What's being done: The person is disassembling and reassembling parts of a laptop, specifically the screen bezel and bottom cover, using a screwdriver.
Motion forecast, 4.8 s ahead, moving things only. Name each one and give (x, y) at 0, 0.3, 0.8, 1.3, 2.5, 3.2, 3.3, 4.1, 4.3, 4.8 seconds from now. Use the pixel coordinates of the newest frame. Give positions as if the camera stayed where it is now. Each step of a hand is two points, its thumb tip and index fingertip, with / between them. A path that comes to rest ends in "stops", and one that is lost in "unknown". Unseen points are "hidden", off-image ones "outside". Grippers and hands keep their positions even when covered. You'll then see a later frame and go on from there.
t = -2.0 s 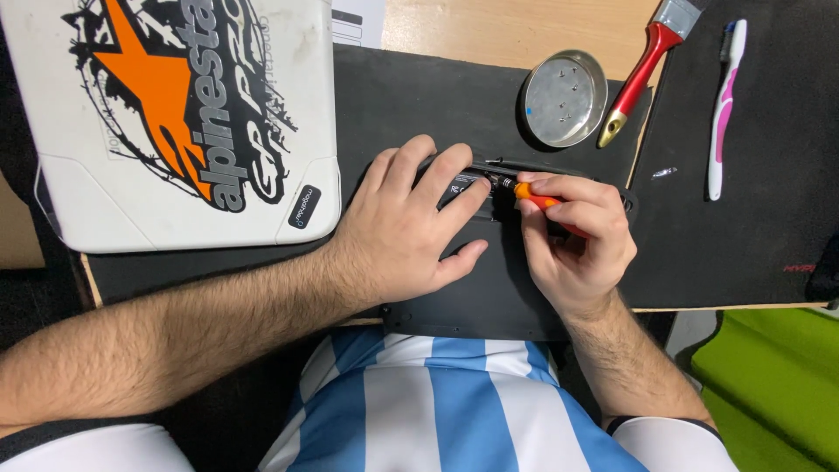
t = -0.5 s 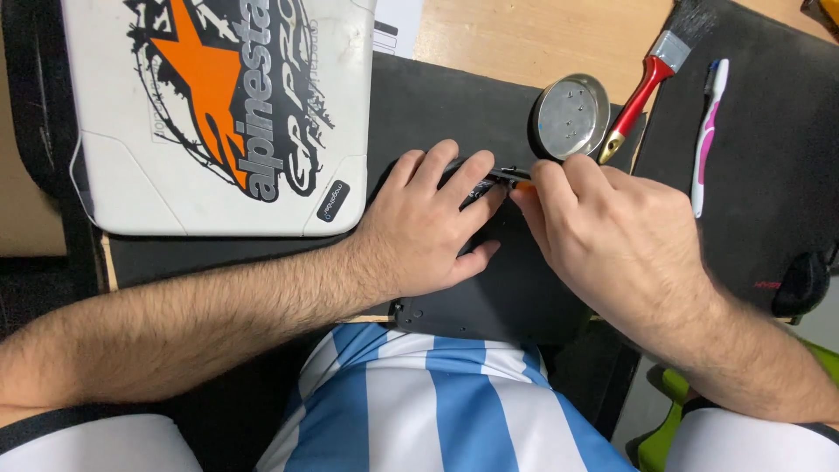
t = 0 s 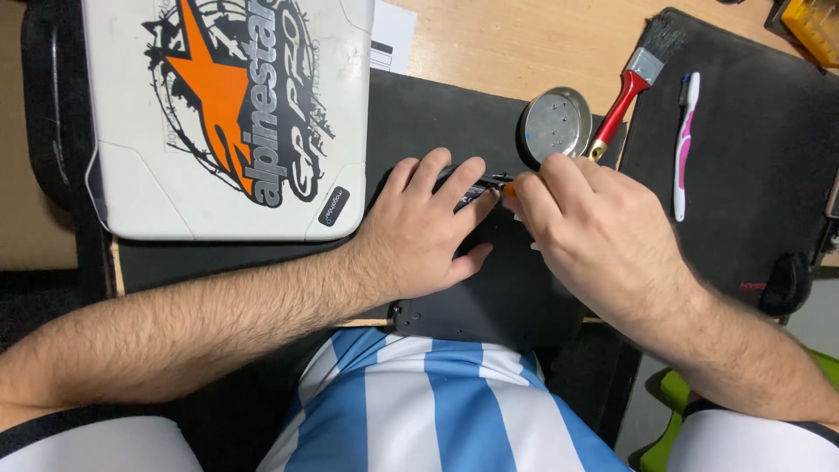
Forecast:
orange-handled screwdriver: (511, 190) (508, 191) (509, 191) (510, 190) (659, 238) (630, 234) (628, 232) hidden hidden hidden
left hand: (487, 241)/(488, 192) (486, 241)/(486, 191) (483, 242)/(489, 189) (482, 240)/(485, 192) (505, 253)/(509, 234) (560, 285)/(568, 222) (561, 285)/(568, 222) (560, 284)/(556, 229) (559, 283)/(566, 220) (558, 282)/(563, 222)
right hand: (509, 191)/(541, 200) (516, 179)/(548, 212) (539, 183)/(535, 205) (501, 196)/(549, 209) (631, 229)/(649, 227) (616, 226)/(623, 221) (613, 225)/(620, 220) (614, 224)/(600, 216) (610, 214)/(627, 215) (600, 206)/(628, 217)

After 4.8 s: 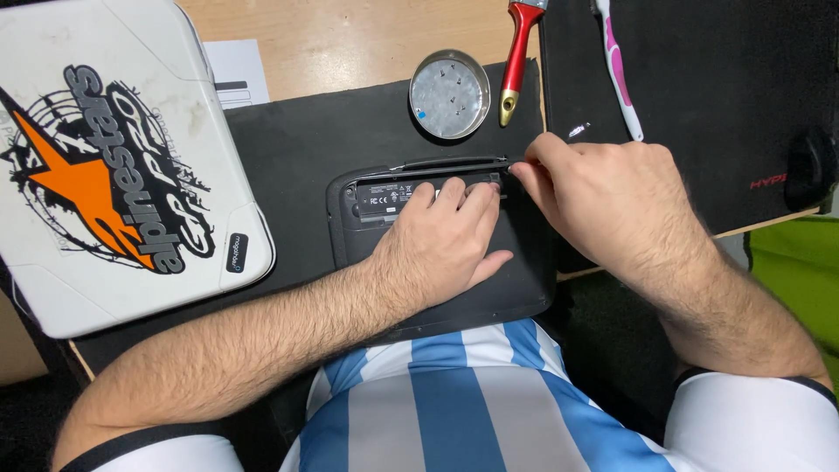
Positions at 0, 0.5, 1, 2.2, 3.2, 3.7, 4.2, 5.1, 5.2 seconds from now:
orange-handled screwdriver: hidden hidden hidden (567, 107) (493, 94) (477, 114) (524, 103) (529, 150) (529, 151)
left hand: (508, 253)/(487, 192) (509, 253)/(489, 190) (509, 253)/(486, 191) (503, 257)/(493, 224) (433, 261)/(413, 267) (434, 260)/(416, 263) (430, 215)/(428, 198) (456, 168)/(454, 162) (456, 169)/(453, 161)
right hand: (519, 164)/(552, 166) (520, 166)/(548, 173) (520, 164)/(545, 178) (557, 99)/(559, 98) (477, 99)/(497, 88) (462, 115)/(478, 105) (519, 99)/(546, 77) (526, 148)/(549, 130) (526, 147)/(550, 130)

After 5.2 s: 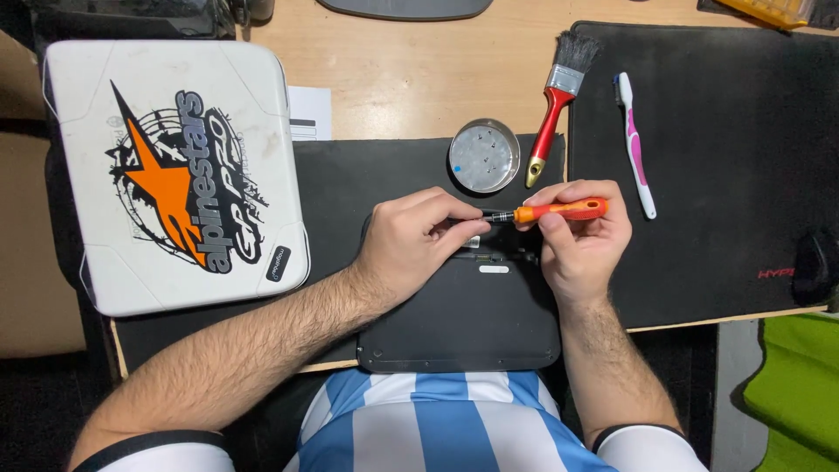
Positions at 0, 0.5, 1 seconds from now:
orange-handled screwdriver: (548, 212) (560, 211) (532, 240)
left hand: (482, 218)/(480, 212) (486, 232)/(477, 208) (489, 270)/(470, 231)
right hand: (545, 209)/(568, 197) (564, 208)/(589, 194) (517, 235)/(540, 230)

